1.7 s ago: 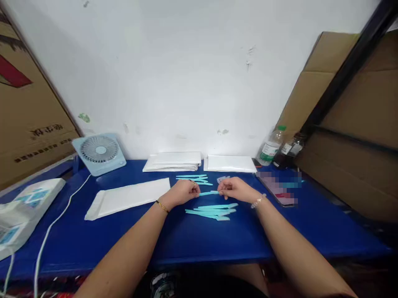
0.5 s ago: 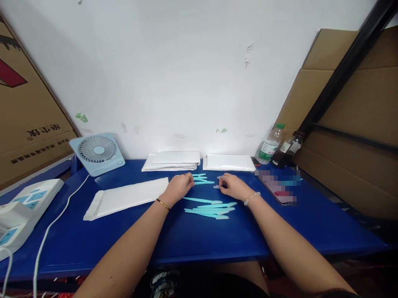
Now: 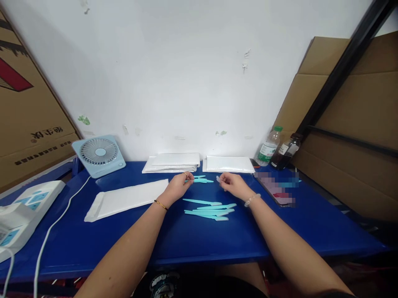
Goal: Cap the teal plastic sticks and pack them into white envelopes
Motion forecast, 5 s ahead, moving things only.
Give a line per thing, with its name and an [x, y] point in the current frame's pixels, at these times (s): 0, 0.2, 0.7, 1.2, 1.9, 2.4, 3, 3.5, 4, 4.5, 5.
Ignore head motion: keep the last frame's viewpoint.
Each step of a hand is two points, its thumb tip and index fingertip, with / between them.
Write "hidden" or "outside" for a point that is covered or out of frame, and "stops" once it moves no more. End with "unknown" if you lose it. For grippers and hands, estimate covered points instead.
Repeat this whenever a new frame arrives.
teal plastic stick: [199, 180] [199, 180] [203, 195] [202, 198] [202, 198] [202, 198] [202, 198] [202, 198] [202, 198] hidden hidden
teal plastic stick: hidden hidden hidden [194, 181] [202, 181] [201, 191] stops
teal plastic stick: hidden hidden hidden hidden hidden [195, 181] [199, 179] [200, 179] [203, 182] [200, 185] [200, 185]
small clear cap: [218, 179] [216, 179] [215, 195] hidden hidden hidden hidden hidden hidden hidden hidden
small clear cap: hidden hidden hidden hidden hidden [221, 177] [215, 180] [216, 177] [213, 181] hidden hidden
left hand: [192, 181]/[193, 182] [192, 181]/[193, 181] [199, 190]/[198, 191] [187, 179]/[186, 183] [193, 180]/[192, 184] [189, 183]/[190, 179] [192, 180]/[191, 182] [193, 180]/[192, 183] [196, 183]/[195, 184] [188, 182]/[189, 179] [186, 181]/[188, 183]
right hand: [220, 183]/[220, 184] [221, 180]/[220, 181] [219, 196]/[217, 196] [225, 183]/[225, 185] [219, 179]/[217, 178] [227, 178]/[223, 175] [221, 181]/[220, 183] [220, 178]/[220, 176] [215, 179]/[216, 182] [225, 180]/[226, 180] [222, 181]/[220, 181]

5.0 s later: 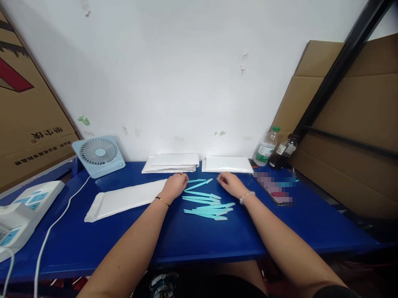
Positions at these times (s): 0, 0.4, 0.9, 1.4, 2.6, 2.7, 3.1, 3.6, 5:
white padded envelope: [127, 199] [127, 199] [127, 199] [127, 199] [127, 199] [127, 199] [127, 199] [127, 199] [180, 180]
bunch of teal plastic sticks: [209, 209] [209, 209] [209, 209] [210, 205] [223, 213] [221, 212] [208, 218] [208, 213] [257, 209]
left hand: [186, 181]/[187, 183] [189, 180]/[191, 182] [192, 182]/[195, 185] [206, 219]/[205, 193] [214, 217]/[213, 209] [217, 212]/[215, 207] [216, 214]/[213, 211] [217, 213]/[217, 208] [168, 165]/[175, 165]
right hand: [221, 181]/[219, 181] [218, 179]/[214, 176] [215, 182]/[213, 173] [217, 223]/[205, 189] [228, 202]/[222, 188] [223, 194]/[213, 185] [204, 199]/[190, 189] [200, 223]/[198, 188] [233, 199]/[230, 201]

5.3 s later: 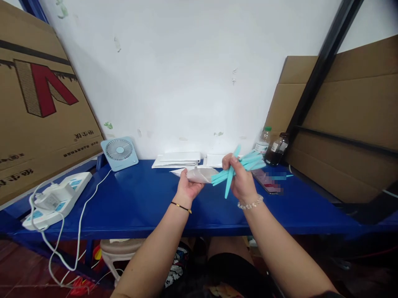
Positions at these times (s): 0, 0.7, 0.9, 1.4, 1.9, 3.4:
white padded envelope: [196, 175] [203, 172] [209, 168] [211, 173] [207, 172] [183, 174]
bunch of teal plastic sticks: [238, 168] [223, 145] [230, 130] [217, 143] hidden hidden
left hand: [190, 167]/[197, 165] [196, 174]/[215, 181] [188, 186]/[182, 183] [192, 185]/[197, 185] [199, 190]/[200, 185] [173, 163]/[172, 163]
right hand: [234, 156]/[229, 170] [208, 147]/[209, 149] [215, 132]/[217, 133] [206, 133]/[210, 141] [230, 143]/[216, 133] [211, 182]/[201, 181]

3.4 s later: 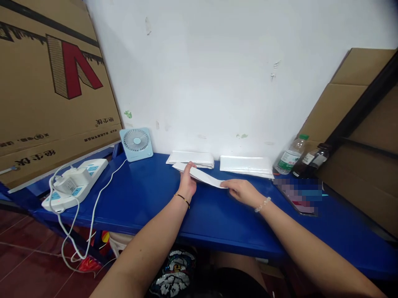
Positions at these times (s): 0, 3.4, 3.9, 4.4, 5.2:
white padded envelope: [202, 176] [169, 180] stops
right hand: [232, 190]/[220, 186] [234, 197]/[230, 175] [233, 192]/[230, 184] [234, 185]/[234, 187] [231, 178]/[229, 177]

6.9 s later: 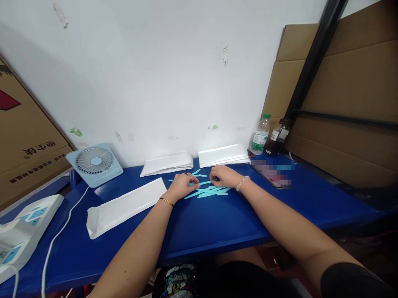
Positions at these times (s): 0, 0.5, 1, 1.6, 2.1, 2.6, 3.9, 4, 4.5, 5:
teal plastic stick: [204, 183] [201, 180] [182, 174] [182, 174] hidden hidden hidden hidden hidden hidden
teal plastic stick: hidden [189, 207] [188, 207] [200, 184] hidden hidden hidden hidden hidden hidden
left hand: [200, 186]/[199, 185] [197, 181]/[196, 183] [193, 191]/[183, 191] [199, 184]/[197, 187] [175, 192]/[173, 189] [196, 179]/[195, 180] [186, 179]/[186, 178] [186, 179]/[187, 174] [205, 191]/[206, 190] [199, 182]/[199, 184]
right hand: [214, 183]/[213, 182] [212, 177]/[212, 179] [221, 172]/[221, 175] [207, 183]/[205, 183] [216, 173]/[215, 173] [209, 177]/[211, 180] [218, 173]/[220, 173] [220, 178]/[222, 176] [221, 188]/[221, 188] [215, 179]/[216, 182]

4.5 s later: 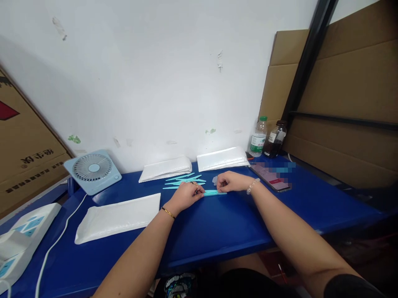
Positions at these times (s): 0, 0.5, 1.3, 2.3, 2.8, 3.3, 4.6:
teal plastic stick: hidden hidden hidden [199, 179] [197, 176] [200, 178] [201, 197]
left hand: [204, 196]/[205, 195] [197, 187]/[197, 189] [189, 181]/[189, 183] [196, 185]/[193, 191] [190, 180]/[191, 187] [193, 182]/[193, 190] [190, 184]/[190, 183]
right hand: [220, 192]/[220, 192] [214, 183]/[215, 186] [214, 179]/[215, 183] [219, 179]/[219, 181] [220, 171]/[218, 171] [215, 176]/[216, 177] [223, 185]/[222, 185]

